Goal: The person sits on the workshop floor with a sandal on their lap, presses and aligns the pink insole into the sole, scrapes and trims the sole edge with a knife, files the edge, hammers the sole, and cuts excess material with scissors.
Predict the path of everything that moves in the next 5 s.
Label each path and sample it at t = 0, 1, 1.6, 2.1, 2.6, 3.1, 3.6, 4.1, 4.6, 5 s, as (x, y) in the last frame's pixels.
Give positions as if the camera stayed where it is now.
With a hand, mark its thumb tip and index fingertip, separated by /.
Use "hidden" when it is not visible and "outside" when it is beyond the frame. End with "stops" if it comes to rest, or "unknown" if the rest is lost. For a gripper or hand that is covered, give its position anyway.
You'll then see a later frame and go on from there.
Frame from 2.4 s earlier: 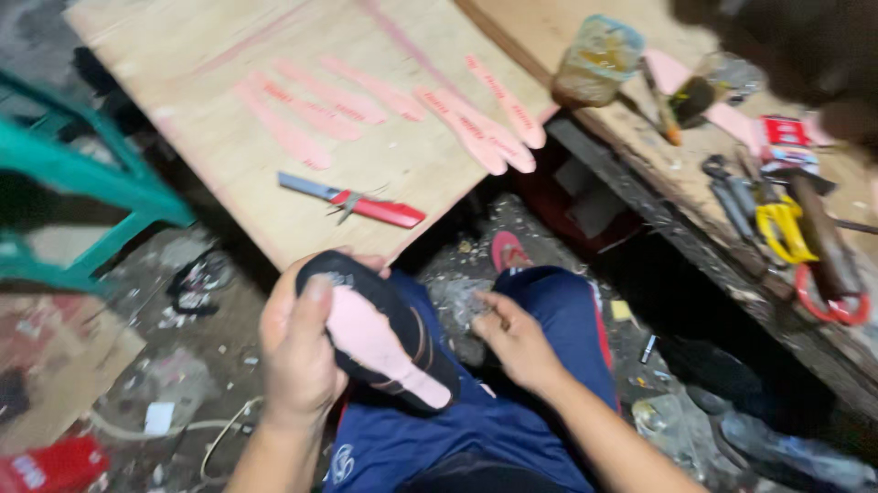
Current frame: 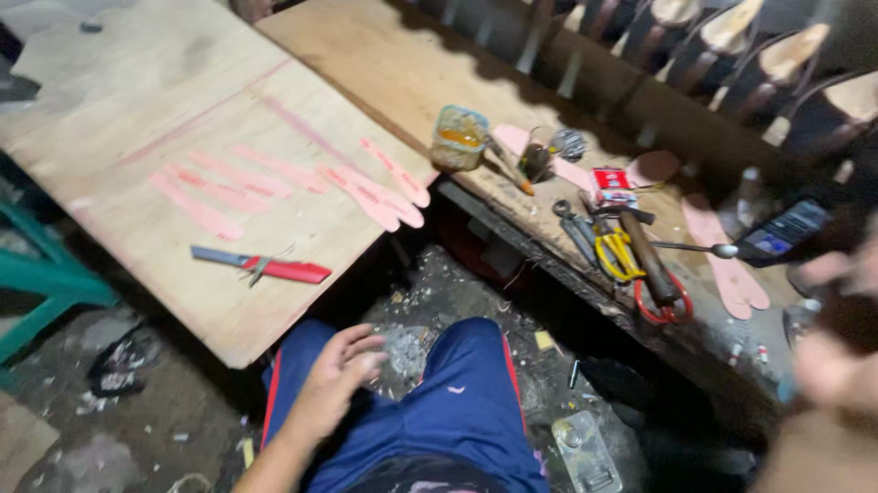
black shoe on a wooden last: hidden (405, 372) (392, 378) (378, 383) (378, 383) (378, 383) (386, 378) (386, 361) stops
pink insole strip: (387, 196) (387, 196) (350, 175) (328, 205) (321, 245) (372, 198) (410, 170) (432, 294) (413, 361) (412, 363)
pink insole strip: (361, 199) (361, 199) (343, 178) (321, 208) (313, 247) (320, 238) stops
left hand: (370, 355)/(370, 326) (363, 419)/(370, 360) (364, 425)/(356, 367) (339, 333)/(331, 308) (296, 243)/(278, 230) (324, 228)/(301, 226) (347, 424)/(351, 365) (329, 374)/(326, 338) (335, 385)/(332, 340) (334, 385)/(331, 341)
right hand: (865, 283)/(876, 210) (421, 269)/(419, 249) (378, 197)/(384, 200) (371, 225)/(369, 223) (380, 250)/(374, 245) (403, 236)/(402, 232) (445, 224)/(437, 225) (496, 313)/(487, 317) (478, 344)/(472, 351) (475, 345)/(470, 353)

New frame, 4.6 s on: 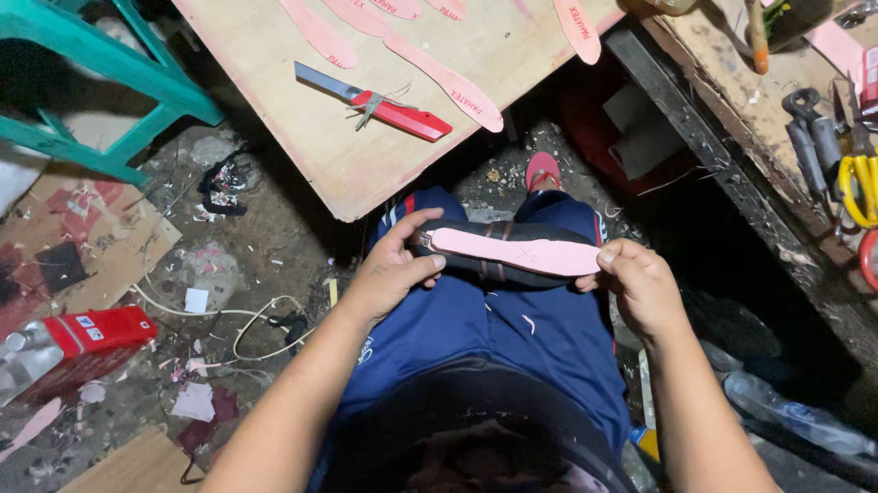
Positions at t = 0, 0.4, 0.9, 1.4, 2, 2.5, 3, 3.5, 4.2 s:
pink insole strip: (516, 253) (514, 255) (510, 257) (503, 261) (498, 262) (503, 268) (482, 268) (499, 248) (504, 246)
wooden-handled hammer: outside outside outside outside outside outside outside outside (703, 273)
left hand: (442, 264)/(443, 214) (441, 264)/(442, 215) (436, 246)/(440, 218) (430, 247)/(436, 223) (428, 249)/(433, 224) (434, 258)/(437, 231) (471, 266)/(430, 233) (452, 242)/(439, 217) (456, 229)/(447, 213)
right hand: (604, 256)/(594, 261) (601, 257)/(590, 264) (597, 260)/(588, 267) (589, 265)/(585, 271) (585, 266)/(585, 273) (560, 270)/(584, 229) (499, 278)/(520, 238) (781, 201)/(806, 180) (718, 306)/(729, 267)

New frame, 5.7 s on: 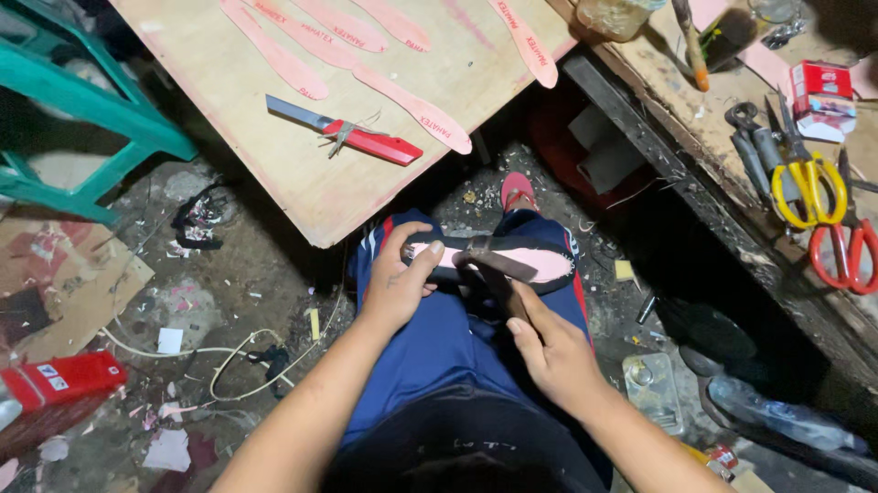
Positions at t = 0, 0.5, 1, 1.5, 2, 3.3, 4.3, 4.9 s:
black shoe on a wooden last: (488, 263) (486, 263) (486, 285) (502, 288) (462, 301) (456, 315) (445, 305) (368, 263)
pink insole strip: (491, 260) (490, 261) (492, 294) (514, 297) (470, 302) (463, 320) (453, 308) (384, 255)
wooden-handled hammer: (505, 290) (468, 255) (512, 144) (473, 69) (486, 81) stops
red utility knife: (346, 133) (346, 133) (346, 133) (346, 133) (335, 97) (491, 267) (551, 272) (414, 291)
left hand: (438, 250)/(429, 231) (437, 285)/(425, 231) (449, 313)/(443, 262) (504, 313)/(494, 267) (469, 287)/(467, 256) (413, 236)/(470, 249) (400, 240)/(452, 243) (309, 259)/(321, 194)
right hand: (524, 324)/(526, 276) (497, 303)/(495, 252) (524, 200)/(538, 147) (467, 108)/(467, 66) (381, 154)/(367, 112) (495, 283)/(483, 249) (545, 296)/(546, 240) (439, 331)/(421, 285)

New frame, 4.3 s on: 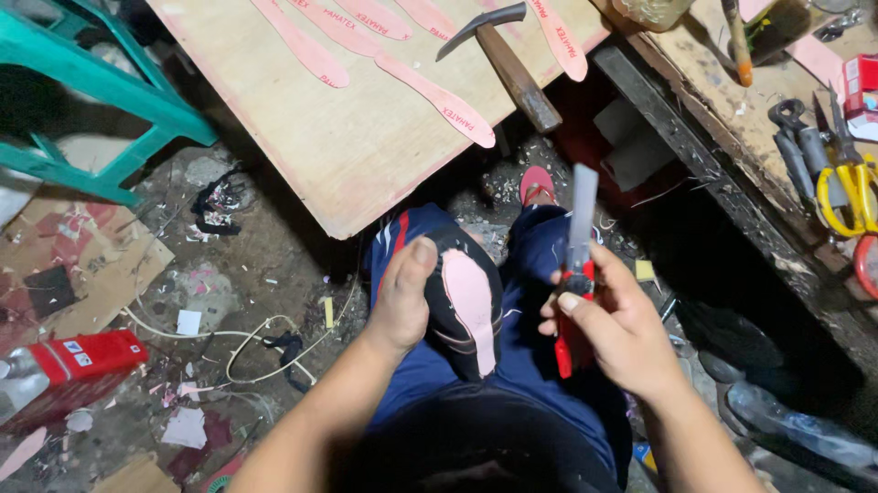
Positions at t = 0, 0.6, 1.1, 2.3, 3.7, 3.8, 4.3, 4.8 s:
black shoe on a wooden last: (464, 304) (388, 260) (395, 261) (413, 269) (397, 281) (400, 300) (424, 317) (428, 316)
pink insole strip: (472, 307) (405, 252) (410, 257) (430, 266) (406, 292) (405, 312) (429, 326) (433, 326)
red utility knife: (575, 274) (431, 291) (422, 299) (425, 298) (521, 318) (520, 315) (490, 304) (501, 302)
left hand: (420, 236)/(473, 240) (329, 255)/(342, 187) (356, 271)/(355, 196) (400, 298)/(383, 234) (372, 240)/(375, 217) (364, 243)/(380, 217) (361, 226)/(437, 227) (381, 231)/(443, 229)
right hand: (567, 299)/(570, 240) (457, 331)/(441, 283) (447, 333)/(429, 290) (447, 332)/(433, 285) (523, 333)/(502, 303) (524, 336)/(509, 292) (508, 329)/(493, 279) (519, 346)/(499, 286)

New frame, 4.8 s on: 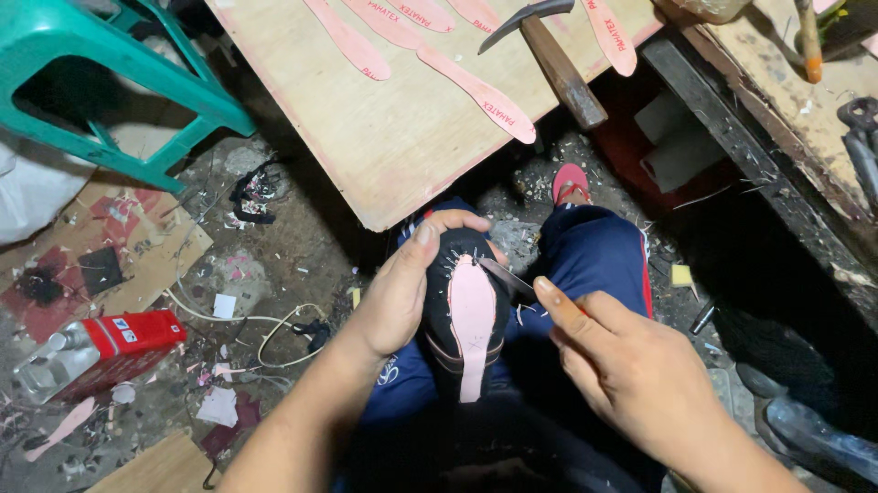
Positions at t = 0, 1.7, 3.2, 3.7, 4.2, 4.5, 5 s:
black shoe on a wooden last: (466, 312) (466, 276) hidden hidden hidden hidden hidden
black shoe on a wooden last: hidden hidden hidden hidden hidden (576, 211) (537, 281)
pink insole strip: (471, 322) (469, 276) hidden hidden hidden hidden hidden
red utility knife: (546, 301) (420, 120) stops
left hand: (424, 224)/(484, 225) (397, 207)/(430, 175) unknown
right hand: (557, 347)/(539, 285) (554, 287)/(499, 305) unknown

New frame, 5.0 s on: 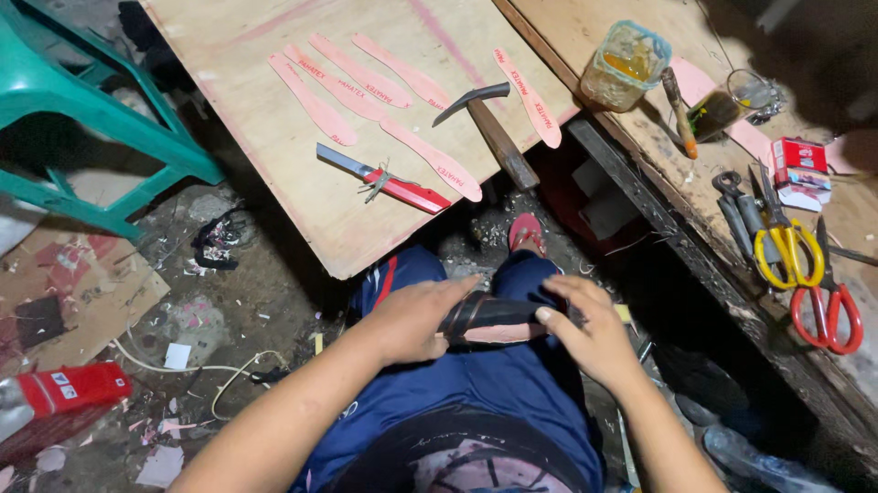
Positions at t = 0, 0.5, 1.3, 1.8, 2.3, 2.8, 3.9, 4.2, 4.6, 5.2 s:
black shoe on a wooden last: (487, 322) (469, 321) (455, 321) (473, 301) (481, 303) stops
pink insole strip: (361, 71) (361, 71) (360, 69) (502, 175) (500, 304) (495, 303) (490, 302) stops
left hand: (444, 341)/(473, 274) (430, 360)/(423, 297) (427, 358)/(431, 307) (422, 315)/(416, 270) (434, 323)/(429, 270) (437, 319)/(430, 270) (432, 312)/(429, 273) (429, 305)/(428, 274) (428, 298)/(427, 272) (423, 296)/(423, 271)
right hand: (551, 314)/(553, 290) (491, 200)/(496, 194) (402, 106)/(412, 101) (525, 191)/(516, 174) (577, 316)/(572, 299) (570, 318)/(565, 304) (566, 315)/(561, 303) stops

